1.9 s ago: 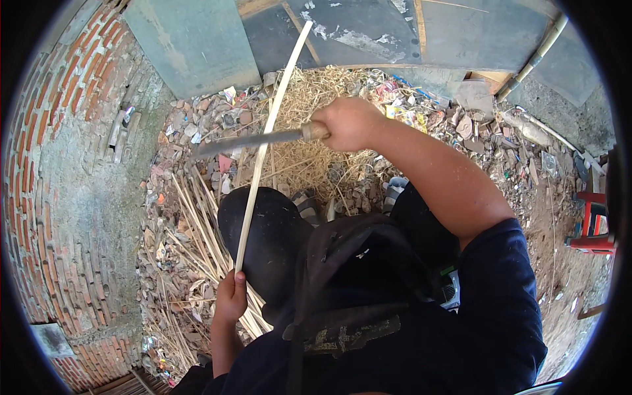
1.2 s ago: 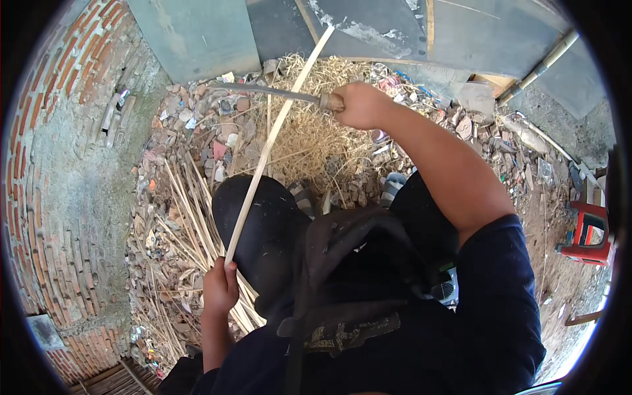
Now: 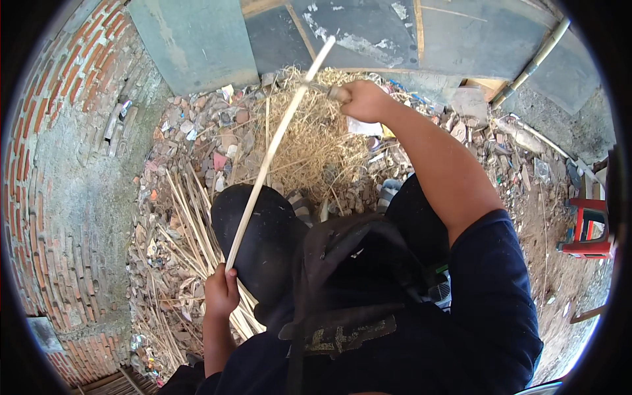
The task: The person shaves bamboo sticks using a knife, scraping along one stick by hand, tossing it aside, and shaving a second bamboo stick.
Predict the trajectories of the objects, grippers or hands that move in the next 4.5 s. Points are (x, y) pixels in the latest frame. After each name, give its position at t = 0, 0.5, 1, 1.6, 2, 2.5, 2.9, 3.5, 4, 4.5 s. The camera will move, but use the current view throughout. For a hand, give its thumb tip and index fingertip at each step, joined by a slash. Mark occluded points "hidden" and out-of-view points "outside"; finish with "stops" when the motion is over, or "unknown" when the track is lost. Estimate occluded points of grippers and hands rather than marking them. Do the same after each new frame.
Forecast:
long knife with wooden handle: (306, 84) (309, 50) (275, 104) (270, 127) (273, 121) (268, 136) (267, 128) (270, 121) (276, 111) (284, 102)
long thin bamboo strip: (272, 150) (271, 147) (258, 146) (273, 148) (271, 147) (271, 151) (277, 153) (274, 146) stops
right hand: (345, 114)/(344, 108) (352, 97)/(356, 89) (336, 120)/(335, 114) (332, 136)/(329, 132) (336, 133)/(332, 129) (335, 139)/(333, 136) (335, 138)/(331, 133) (332, 133)/(327, 129) (337, 124)/(332, 119) (344, 117)/(342, 114)

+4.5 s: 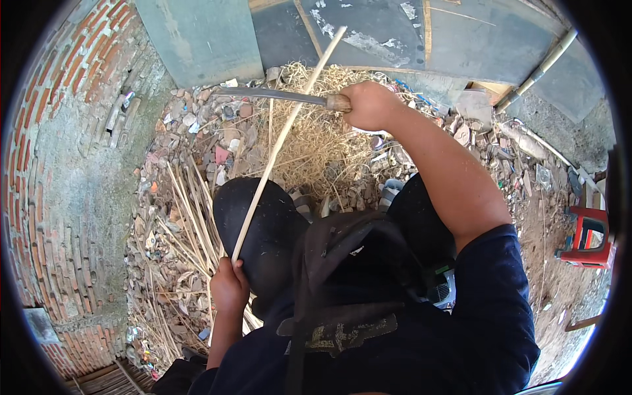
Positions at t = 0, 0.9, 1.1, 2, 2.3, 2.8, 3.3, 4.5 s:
long knife with wooden handle: (287, 96) (308, 78) (291, 91) (351, 47) (357, 35) (301, 47) (276, 102) (260, 159)
long thin bamboo strip: (279, 140) (274, 136) (278, 144) (276, 163) (277, 145) (265, 139) (284, 144) (278, 144)
right hand: (348, 114)/(346, 110) (350, 103)/(350, 103) (350, 110)/(349, 107) (376, 88)/(376, 83) (378, 80)/(386, 77) (345, 91)/(351, 85) (338, 123)/(336, 120) (325, 144)/(325, 141)

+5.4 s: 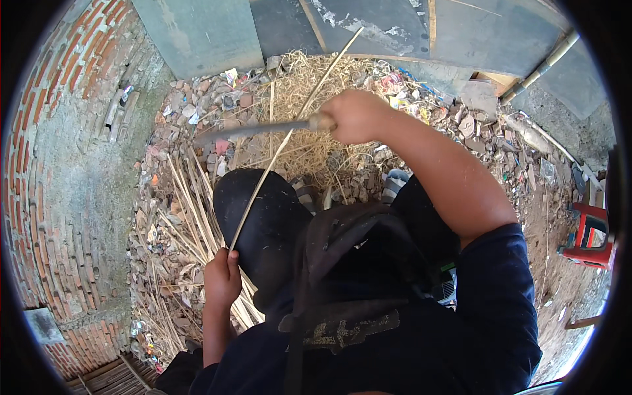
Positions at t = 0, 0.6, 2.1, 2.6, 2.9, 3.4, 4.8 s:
long knife with wooden handle: (271, 127) (280, 100) (268, 139) (267, 118) (261, 128) (264, 139) (263, 134)
long thin bamboo strip: (288, 136) (280, 130) (279, 126) (269, 125) (269, 128) (280, 137) (279, 141)
right hand: (331, 121)/(337, 121) (352, 114)/(351, 110) (342, 130)/(338, 124) (343, 126)/(341, 120) (336, 127)/(332, 123) (338, 131)/(333, 126) (337, 122)/(334, 119)

